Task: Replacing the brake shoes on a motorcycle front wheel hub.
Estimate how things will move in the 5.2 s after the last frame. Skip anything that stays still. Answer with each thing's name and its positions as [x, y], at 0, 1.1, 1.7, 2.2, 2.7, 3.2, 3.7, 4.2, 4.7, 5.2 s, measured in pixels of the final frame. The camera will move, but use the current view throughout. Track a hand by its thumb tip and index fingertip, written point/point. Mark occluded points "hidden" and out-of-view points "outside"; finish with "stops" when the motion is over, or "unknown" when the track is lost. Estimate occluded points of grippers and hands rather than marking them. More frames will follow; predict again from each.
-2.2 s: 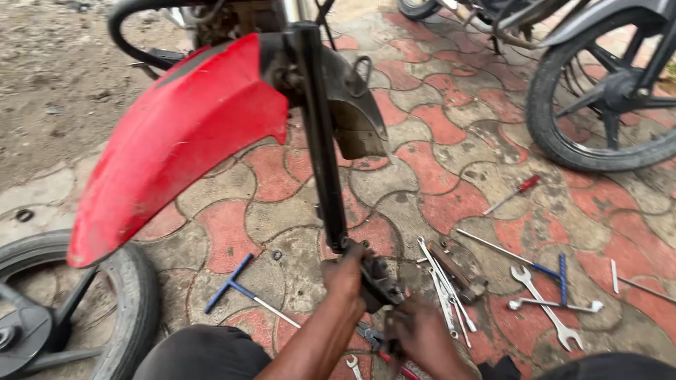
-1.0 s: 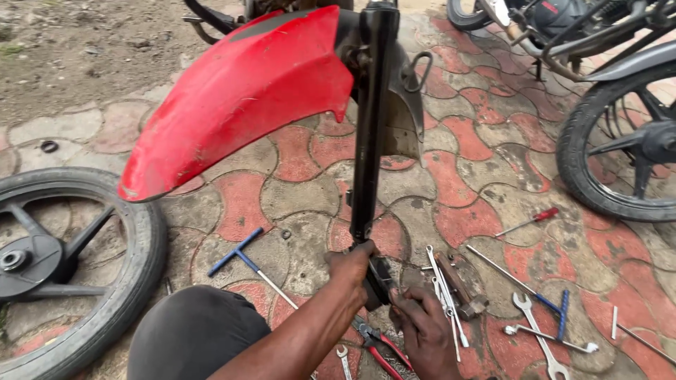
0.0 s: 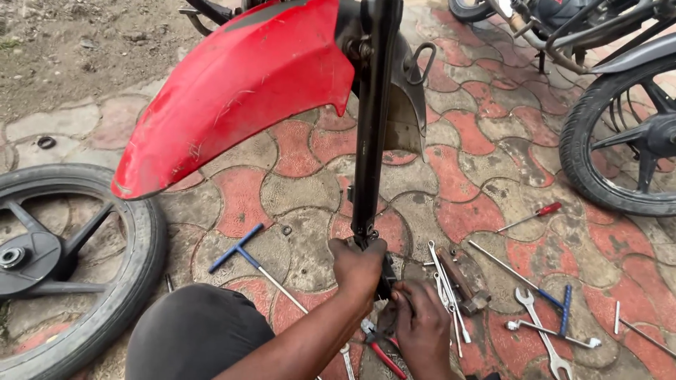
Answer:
black round drum brake plate: [382, 274] [380, 278] [379, 270] [372, 267] [397, 278] [386, 290] [392, 288] [391, 271] [385, 289] [386, 310]
dirty grey rag: [390, 315] [392, 310] [397, 298] [382, 283] [437, 334] [417, 251] [417, 236] [438, 329] [416, 257] [419, 291]
left hand: [382, 243]/[354, 244] [383, 249]/[356, 243] [388, 252]/[358, 243] [379, 248]/[354, 243] [385, 231]/[382, 250] [380, 249]/[383, 263] [384, 244]/[390, 260] [376, 235]/[378, 249] [385, 247]/[375, 264] [401, 255]/[403, 269]
right hand: [399, 293]/[400, 286] [394, 294]/[397, 288] [387, 291]/[388, 282] [378, 294]/[392, 262] [421, 331]/[434, 315] [415, 254]/[415, 245] [415, 235]/[418, 232] [429, 303]/[436, 304] [407, 279]/[405, 268] [402, 310]/[406, 285]

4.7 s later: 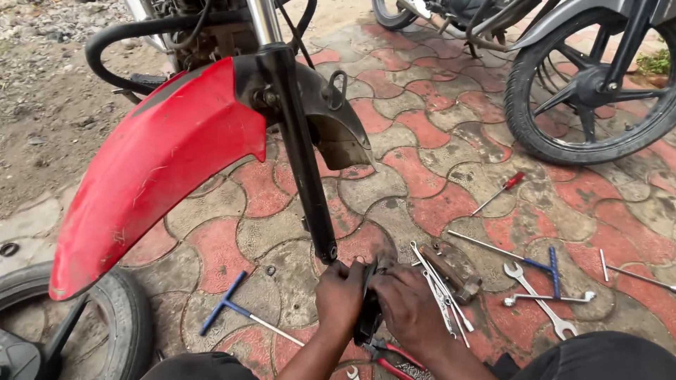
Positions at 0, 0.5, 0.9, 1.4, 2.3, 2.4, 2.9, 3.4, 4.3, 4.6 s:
black round drum brake plate: [369, 303] [373, 324] [381, 319] [379, 313] [377, 320] [377, 321] [377, 320] [374, 325] [372, 318] [388, 290]
dirty grey rag: [384, 266] [397, 298] [408, 276] [394, 285] [387, 299] [390, 309] [392, 307] [390, 326] [393, 313] [431, 274]
left hand: [359, 262]/[355, 280] [375, 265]/[381, 278] [378, 271]/[380, 283] [374, 261]/[378, 273] [375, 270]/[377, 280] [376, 272]/[381, 282] [377, 268]/[379, 279] [373, 268]/[375, 278] [370, 266]/[369, 281] [385, 261]/[376, 276]
right hand: [381, 290]/[376, 280] [385, 321]/[383, 295] [405, 283]/[405, 272] [392, 293]/[389, 278] [380, 304]/[371, 300] [393, 299]/[377, 294] [395, 284]/[382, 278] [381, 300]/[367, 294] [385, 296]/[374, 289] [435, 274]/[435, 262]

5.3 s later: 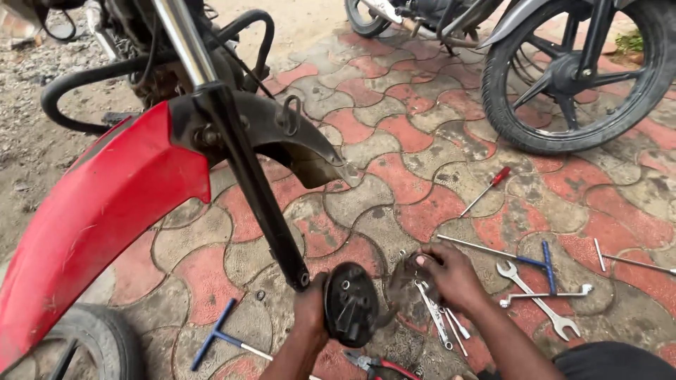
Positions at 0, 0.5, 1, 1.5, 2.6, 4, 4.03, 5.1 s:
black round drum brake plate: [351, 305] [397, 302] [387, 315] [373, 341] [373, 316] [364, 301] [366, 303] [358, 313]
dirty grey rag: [407, 279] [429, 273] [382, 271] [389, 307] [405, 272] [390, 276] [391, 281] [368, 281]
left hand: [325, 277]/[337, 281] [371, 281]/[387, 273] [386, 310]/[382, 282] [380, 336]/[376, 312] [366, 294]/[371, 288] [376, 306]/[356, 293] [377, 309]/[358, 292] [349, 282]/[347, 285]
right hand: [420, 263]/[419, 257] [435, 256]/[417, 252] [397, 276]/[390, 269] [383, 311]/[379, 299] [388, 281]/[387, 268] [398, 297]/[391, 281] [402, 297]/[396, 284] [378, 309]/[375, 289]

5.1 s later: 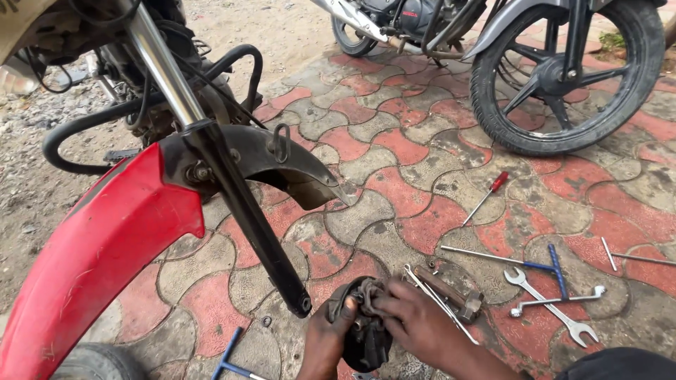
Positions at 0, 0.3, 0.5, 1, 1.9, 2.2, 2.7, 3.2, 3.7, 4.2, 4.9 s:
black round drum brake plate: [363, 328] [362, 318] [356, 324] [350, 326] [356, 344] [368, 336] [366, 334] [368, 299] [388, 309] [387, 320] [396, 319]
dirty grey rag: [371, 296] [386, 287] [370, 299] [355, 319] [362, 309] [366, 298] [375, 297] [452, 268] [404, 271] [391, 278] [410, 272]
left hand: [352, 298]/[351, 300] [356, 293]/[351, 305] [353, 295]/[351, 301] [341, 289]/[349, 310] [352, 315]/[349, 318] [353, 310]/[359, 313] [356, 307]/[358, 306] [362, 306]/[349, 282] [379, 309]/[379, 288] [377, 320]/[379, 306] [382, 318]/[380, 303]
right hand: [382, 323]/[378, 303] [396, 309]/[387, 290] [380, 327]/[375, 310] [365, 341]/[361, 332] [378, 325]/[371, 318] [375, 312]/[369, 305] [392, 328]/[374, 311] [470, 252]/[452, 245] [408, 274]/[403, 262] [391, 287]/[391, 261] [412, 262]/[407, 251]

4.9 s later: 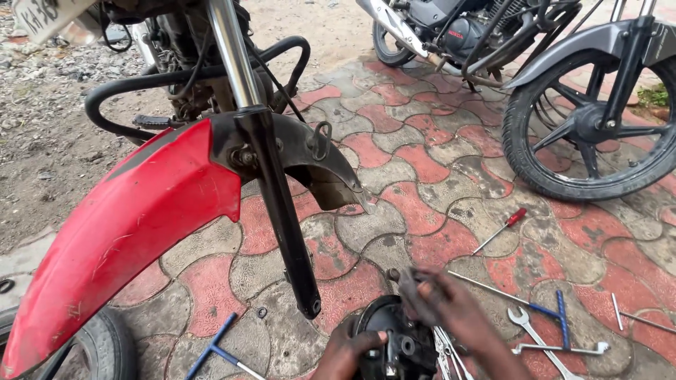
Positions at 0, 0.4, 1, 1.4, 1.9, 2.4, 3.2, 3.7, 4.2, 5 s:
black round drum brake plate: [393, 340] [390, 344] [391, 340] [382, 340] [379, 333] [366, 321] [377, 330] [379, 346] [372, 335] [362, 309]
dirty grey rag: [417, 296] [414, 294] [444, 287] [403, 297] [408, 298] [397, 295] [429, 306] [425, 306] [437, 347] [441, 357]
left hand: [380, 337]/[378, 319] [384, 348]/[379, 322] [371, 335]/[386, 311] [369, 334]/[370, 316] [361, 324]/[367, 306] [350, 313]/[353, 297] [357, 318]/[364, 305] [360, 333]/[371, 313] [350, 319]/[364, 317] [339, 301]/[353, 301]
right hand: [422, 286]/[417, 273] [401, 301]/[403, 301] [462, 258]/[444, 257] [401, 292]/[402, 286] [410, 294]/[408, 294] [412, 314]/[400, 290] [415, 301]/[414, 290] [412, 305]/[407, 298] [419, 333]/[412, 325] [436, 348]/[432, 342]

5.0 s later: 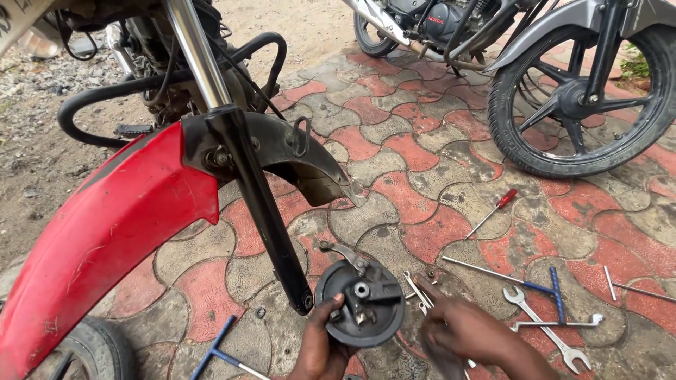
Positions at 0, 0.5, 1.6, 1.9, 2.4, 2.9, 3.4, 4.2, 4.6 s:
black round drum brake plate: [360, 301] [359, 307] [365, 324] [358, 317] [375, 330] [359, 312] [365, 329] [376, 335] [357, 342]
dirty grey rag: [440, 343] [413, 330] [384, 311] [435, 337] [410, 290] [449, 275] [385, 301] [420, 274] [365, 288]
left hand: [336, 293]/[351, 294] [349, 307]/[344, 299] [370, 340]/[357, 313] [360, 326]/[345, 307] [374, 337]/[366, 310] [365, 326]/[347, 313] [370, 330]/[347, 320] [375, 324]/[358, 314] [359, 324]/[339, 326]
right hand: [435, 334]/[432, 330] [418, 322]/[410, 311] [386, 328]/[393, 317] [426, 332]/[443, 328] [399, 276]/[402, 269] [460, 254]/[443, 252] [380, 309]/[393, 310] [423, 268]/[431, 266] [377, 315]/[369, 285]

